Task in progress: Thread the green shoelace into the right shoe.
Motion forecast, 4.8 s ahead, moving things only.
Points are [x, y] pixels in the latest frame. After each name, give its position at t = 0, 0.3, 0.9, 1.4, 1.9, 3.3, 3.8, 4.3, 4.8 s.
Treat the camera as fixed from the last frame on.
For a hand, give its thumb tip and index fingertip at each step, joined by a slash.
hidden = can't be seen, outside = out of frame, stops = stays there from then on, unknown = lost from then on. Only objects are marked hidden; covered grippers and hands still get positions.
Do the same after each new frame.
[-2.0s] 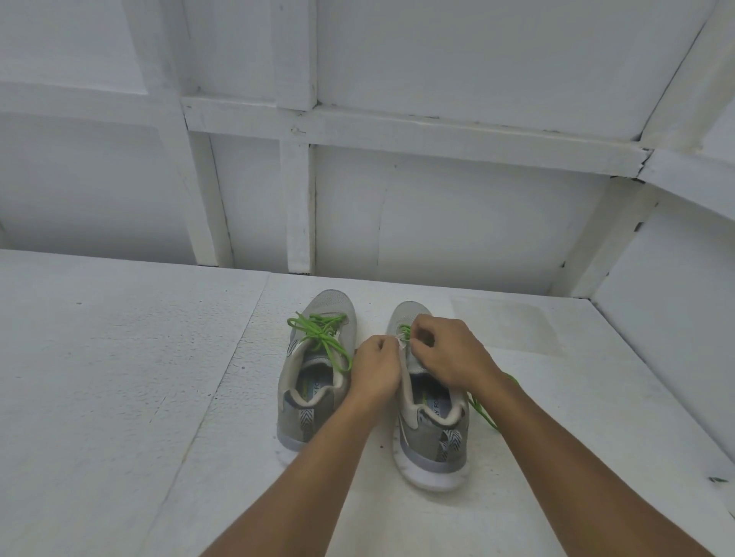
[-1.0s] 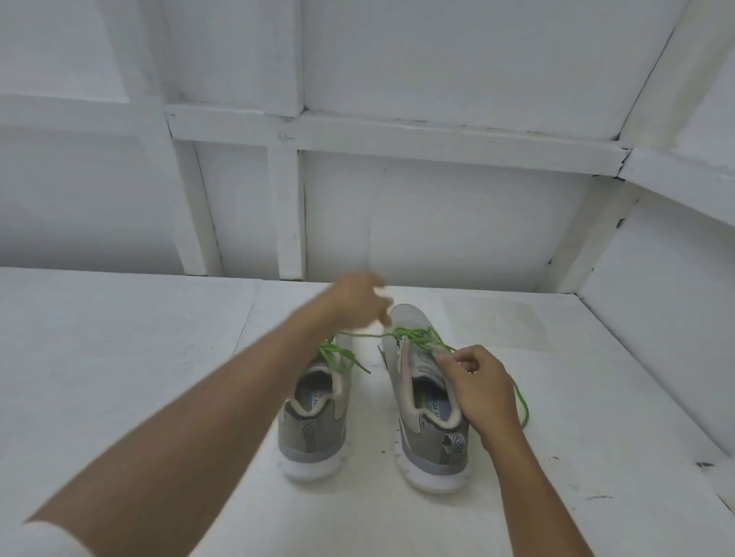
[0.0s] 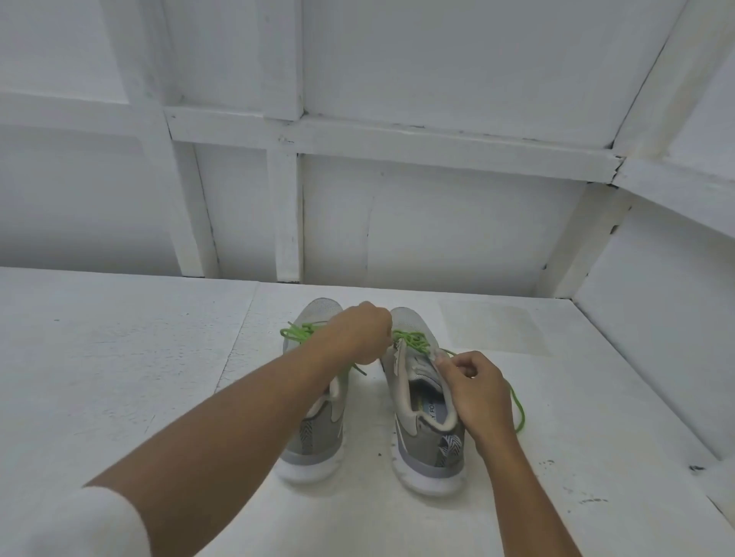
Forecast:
green shoelace: [410, 339] [405, 338] [408, 338] [404, 337] [402, 338] [374, 322] [375, 323] [377, 326] [427, 343]
left hand: [382, 336]/[378, 341] [370, 307]/[369, 311] [355, 305]/[358, 309] [387, 331]/[387, 336] [368, 291]/[363, 302] [423, 344]/[432, 345] [429, 342]/[435, 345] [436, 341]/[439, 326] [427, 341]/[425, 319]
right hand: [440, 351]/[447, 365] [440, 351]/[447, 366] [445, 351]/[450, 365] [409, 333]/[408, 341] [426, 329]/[427, 337] [453, 360]/[446, 361] [453, 359]/[445, 360] [450, 355]/[442, 358] [449, 350]/[442, 352]

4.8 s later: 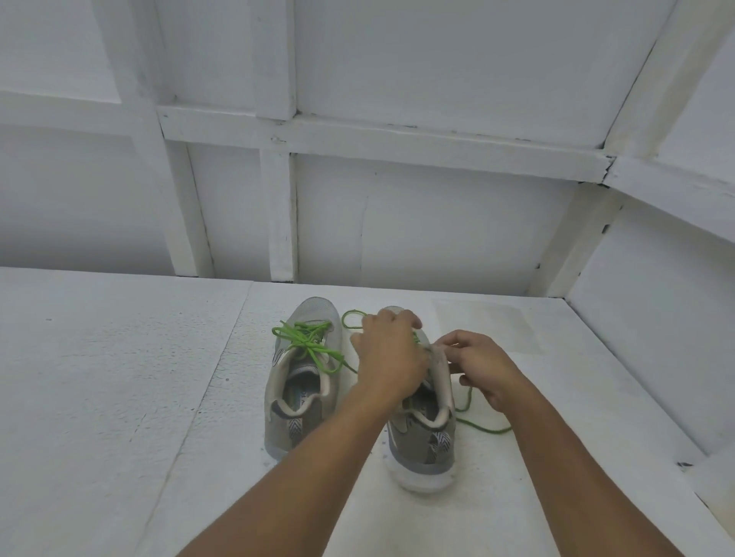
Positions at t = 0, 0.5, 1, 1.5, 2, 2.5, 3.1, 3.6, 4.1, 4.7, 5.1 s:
green shoelace: [418, 341] [424, 343] [437, 343] [454, 338] [466, 363] [454, 349] [442, 338] [463, 351] [457, 347] [446, 344] [400, 339]
left hand: [418, 339]/[417, 317] [391, 340]/[391, 347] [390, 341]/[392, 348] [391, 340]/[392, 347] [422, 324]/[424, 328] [444, 318]/[439, 326] [445, 309]/[443, 313] [471, 394]/[468, 386] [468, 407]/[469, 405] [408, 350]/[396, 337] [386, 340]/[393, 332]
right hand: [440, 348]/[433, 350] [500, 268]/[495, 257] [534, 271]/[543, 272] [471, 317]/[471, 325] [462, 337]/[460, 346] [469, 344]/[454, 333] [454, 296]/[449, 300] [469, 213]/[464, 216] [480, 189]/[477, 193] [441, 262]/[434, 259] [402, 332]/[399, 334]

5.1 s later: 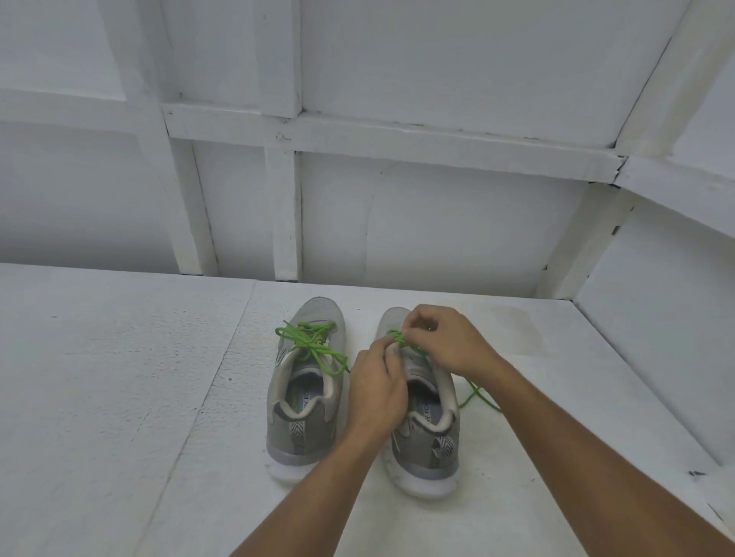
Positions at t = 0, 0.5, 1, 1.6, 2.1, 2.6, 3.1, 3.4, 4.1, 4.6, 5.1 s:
green shoelace: [404, 341] [398, 339] [397, 339] [396, 337] [407, 339] [410, 341] [409, 340] [409, 340] [430, 348] [436, 343] [438, 342]
left hand: [390, 342]/[398, 333] [375, 350]/[392, 352] [374, 350]/[389, 351] [392, 342]/[398, 352] [293, 186]/[304, 191] [354, 299]/[357, 303] [337, 236]/[347, 252] [345, 225]/[350, 241] [430, 320]/[440, 327] [430, 347]/[433, 347] [433, 350]/[436, 352]
right hand: [407, 334]/[404, 336] [404, 346]/[401, 348] [402, 347]/[398, 348] [400, 350]/[398, 348] [442, 366]/[462, 357] [442, 366]/[446, 374] [443, 365]/[446, 374] [442, 366]/[446, 375] [447, 352]/[439, 369] [458, 363]/[445, 374] [459, 363]/[445, 374]

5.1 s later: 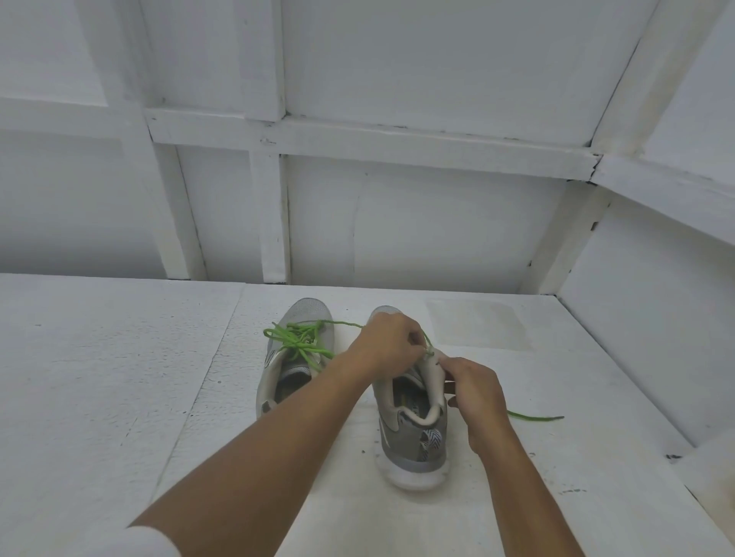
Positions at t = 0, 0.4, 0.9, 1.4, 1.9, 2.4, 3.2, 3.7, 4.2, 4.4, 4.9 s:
green shoelace: [423, 338] [423, 338] [363, 325] [367, 319] [402, 338] [417, 341] [436, 351] [438, 356] [441, 360] [440, 361] [433, 353]
left hand: [419, 346]/[422, 348] [422, 347]/[424, 350] [421, 345]/[426, 347] [428, 345]/[430, 348] [394, 352]/[384, 347] [383, 345]/[384, 359] [382, 343]/[382, 359] [381, 343]/[382, 359] [383, 342]/[384, 357] [382, 342]/[384, 357] [372, 347]/[380, 347]
right hand: [445, 358]/[431, 369] [443, 357]/[431, 371] [443, 358]/[430, 373] [441, 351]/[430, 353] [436, 350]/[429, 354] [470, 316]/[469, 309] [466, 360]/[452, 354] [510, 365]/[515, 357] [550, 407]/[556, 408] [538, 385]/[544, 387] [427, 297]/[420, 290]

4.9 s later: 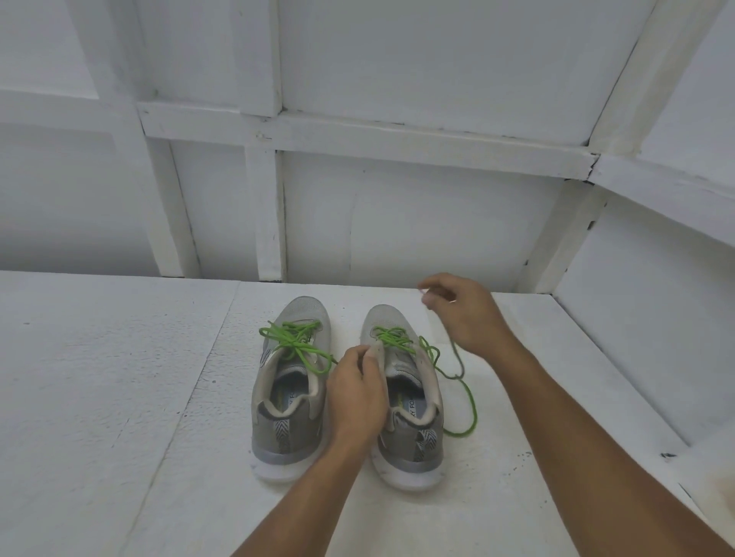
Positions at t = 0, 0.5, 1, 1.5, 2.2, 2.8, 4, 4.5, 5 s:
green shoelace: [432, 353] [384, 338] [382, 335] [378, 334] [383, 338] [395, 339] [393, 337] [403, 338] [349, 322]
left hand: [369, 347]/[378, 346] [363, 359]/[376, 351] [368, 356]/[380, 349] [366, 358]/[380, 349] [351, 325]/[363, 335] [369, 352]/[364, 358] [355, 283]/[382, 278] [371, 349]/[396, 356] [411, 349]/[420, 350]
right hand: [425, 296]/[418, 289] [392, 349]/[384, 350] [385, 351]/[380, 352] [382, 346]/[378, 348] [389, 346]/[394, 338] [419, 364]/[435, 361] [421, 354]/[423, 362] [433, 351]/[440, 380] [438, 350]/[430, 372]

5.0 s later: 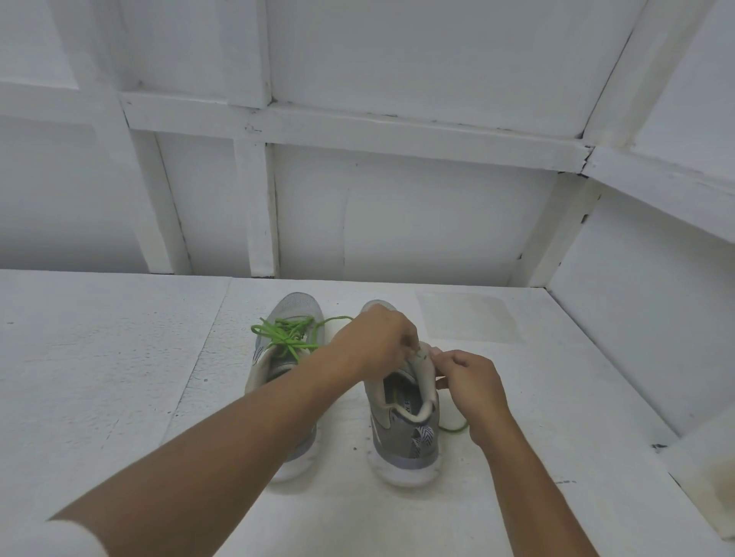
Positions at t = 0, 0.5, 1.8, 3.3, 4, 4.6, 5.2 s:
green shoelace: [342, 319] [344, 323] [352, 333] [445, 348] [457, 368] [452, 346] [434, 357]
left hand: [406, 345]/[414, 346] [413, 346]/[418, 345] [412, 349]/[428, 336] [380, 366]/[379, 328] [450, 317]/[447, 291] [466, 323]/[474, 305] [385, 350]/[373, 350]
right hand: [433, 345]/[424, 368] [439, 350]/[426, 369] [436, 356]/[424, 363] [515, 321]/[519, 323] [470, 347]/[458, 325] [488, 289]/[475, 287] [414, 309]/[414, 308]

